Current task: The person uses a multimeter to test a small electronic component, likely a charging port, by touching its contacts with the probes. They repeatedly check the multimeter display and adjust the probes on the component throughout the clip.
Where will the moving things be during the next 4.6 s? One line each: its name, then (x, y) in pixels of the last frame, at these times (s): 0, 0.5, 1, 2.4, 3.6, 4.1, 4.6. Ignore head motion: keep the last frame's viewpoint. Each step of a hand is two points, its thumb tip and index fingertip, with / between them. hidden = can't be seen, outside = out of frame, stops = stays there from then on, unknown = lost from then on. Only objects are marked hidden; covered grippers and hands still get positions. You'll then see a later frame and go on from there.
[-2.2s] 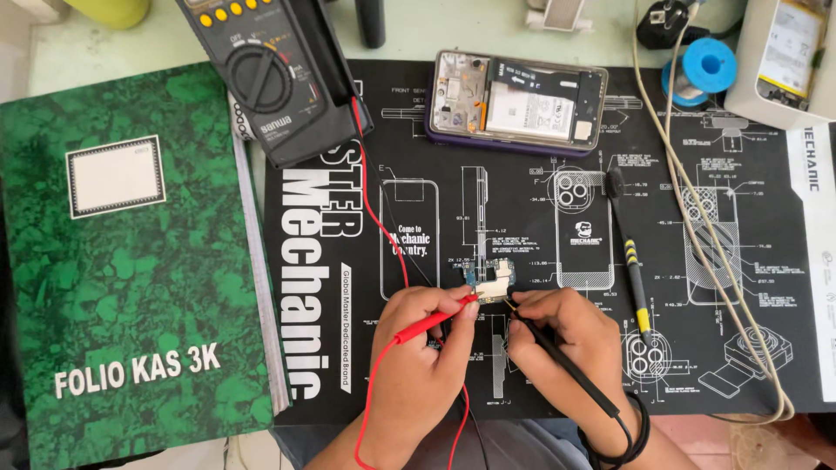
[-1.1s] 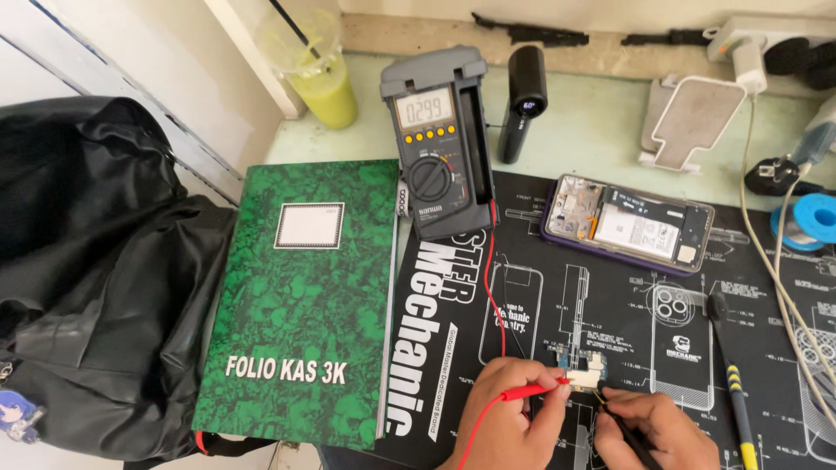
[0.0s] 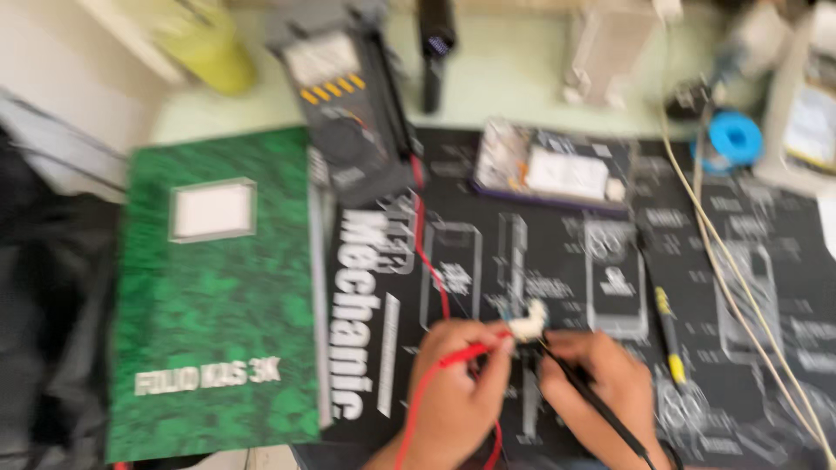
black multimeter probe: (594, 398) (605, 426) (602, 417) (582, 367) (605, 429) (597, 408) (580, 375)
right hand: (547, 366)/(561, 353) (550, 376)/(566, 365) (552, 374)/(565, 363) (555, 348)/(563, 343) (551, 376)/(566, 365) (552, 374)/(567, 364) (552, 357)/(563, 353)

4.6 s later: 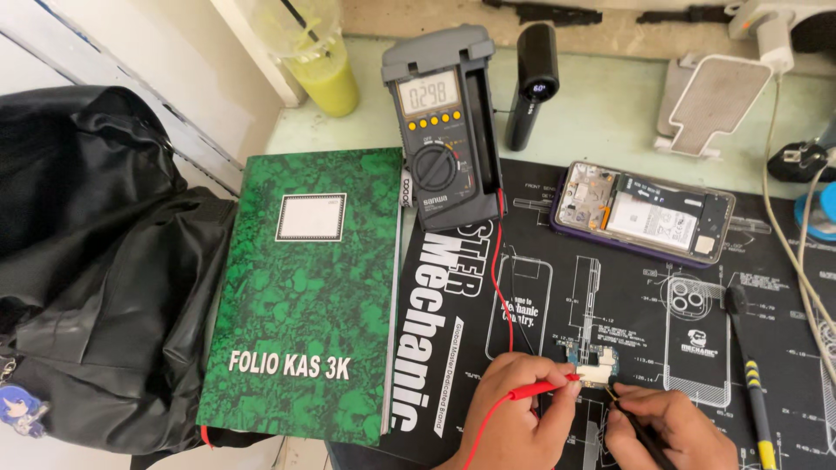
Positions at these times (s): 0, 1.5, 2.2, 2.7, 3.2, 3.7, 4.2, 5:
red multimeter probe: (541, 386) (544, 378) (531, 405) (529, 410) (539, 402) (545, 390) (547, 372) (542, 397)
black multimeter probe: (644, 436) (630, 405) outside outside outside (650, 436) (657, 450) outside
left hand: (573, 388)/(558, 381) (574, 379)/(561, 377) (575, 402)/(558, 395) (576, 407)/(556, 399) (577, 400)/(560, 391) (578, 392)/(564, 387) (582, 369)/(563, 367) (576, 400)/(562, 393)
right hand: (613, 410)/(626, 407) (615, 385)/(628, 389) (613, 432)/(633, 424) (614, 437)/(635, 430) (617, 431)/(634, 424) (623, 413)/(635, 411) (610, 362)/(624, 362) (617, 427)/(631, 417)

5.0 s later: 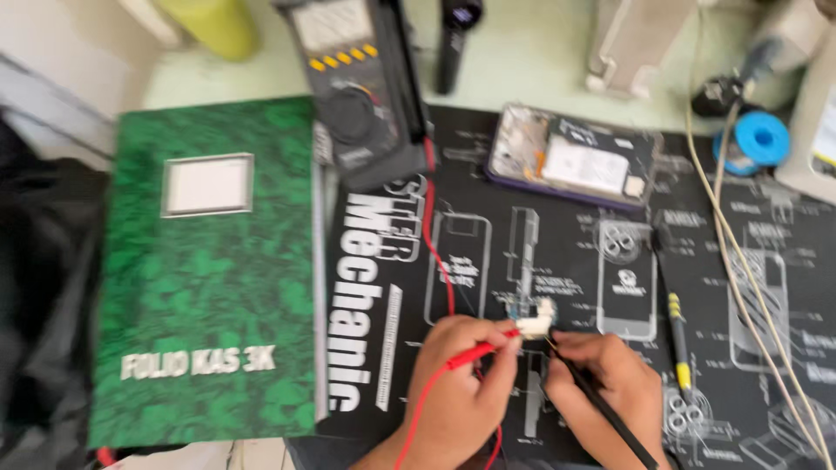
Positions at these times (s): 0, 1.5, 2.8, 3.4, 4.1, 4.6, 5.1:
black multimeter probe: (600, 403) (589, 419) (568, 369) (580, 392) (598, 427) (595, 423) (573, 380)
right hand: (553, 366)/(565, 355) (542, 375)/(559, 364) (544, 350)/(555, 346) (541, 361)/(555, 351) (547, 377)/(564, 368) (545, 374)/(562, 365) (542, 360)/(555, 353)

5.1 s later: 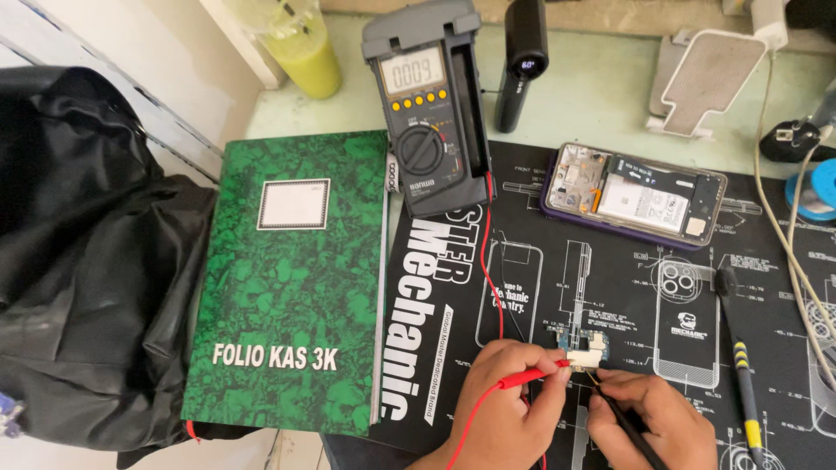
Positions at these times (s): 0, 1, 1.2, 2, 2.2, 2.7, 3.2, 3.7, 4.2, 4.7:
red multimeter probe: (532, 373) (531, 367) (531, 368) (525, 389) (525, 389) (532, 382) (537, 369) (537, 366) (534, 373) (523, 389)
black multimeter probe: (626, 423) (619, 405) (621, 408) outside outside (648, 456) (627, 409) (625, 401) (642, 434) outside
right hand: (593, 397)/(607, 392) (596, 381)/(608, 381) (593, 386)/(606, 383) (599, 410)/(618, 403) (598, 412)/(618, 405) (597, 410)/(616, 398) (600, 384)/(614, 383) (599, 381)/(612, 380) (598, 397)/(614, 388) (595, 413)/(616, 405)

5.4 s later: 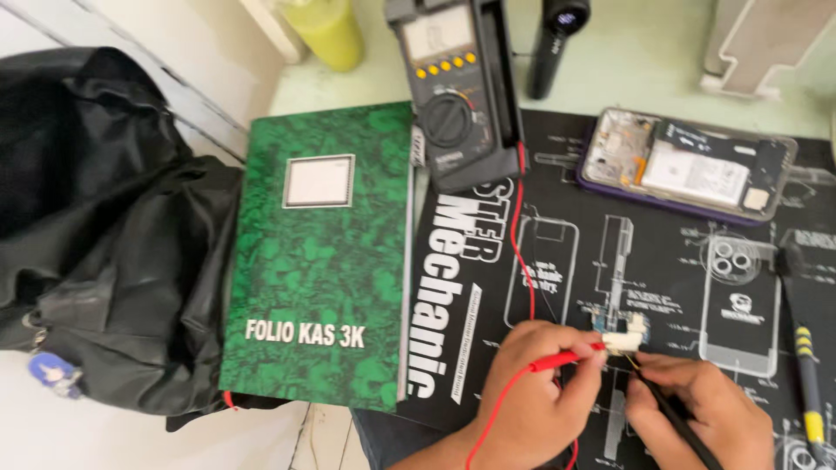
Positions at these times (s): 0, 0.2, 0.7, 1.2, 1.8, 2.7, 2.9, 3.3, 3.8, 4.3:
black multimeter probe: (674, 418) (667, 402) (664, 390) (665, 393) (684, 453) (691, 456) (687, 444) (668, 409) stops
right hand: (631, 382)/(648, 376) (632, 376)/(648, 373) (635, 363)/(648, 363) (635, 367)/(648, 365) (628, 393)/(651, 385) (630, 396)/(653, 387) (632, 391)/(656, 383) (633, 377)/(647, 374) stops

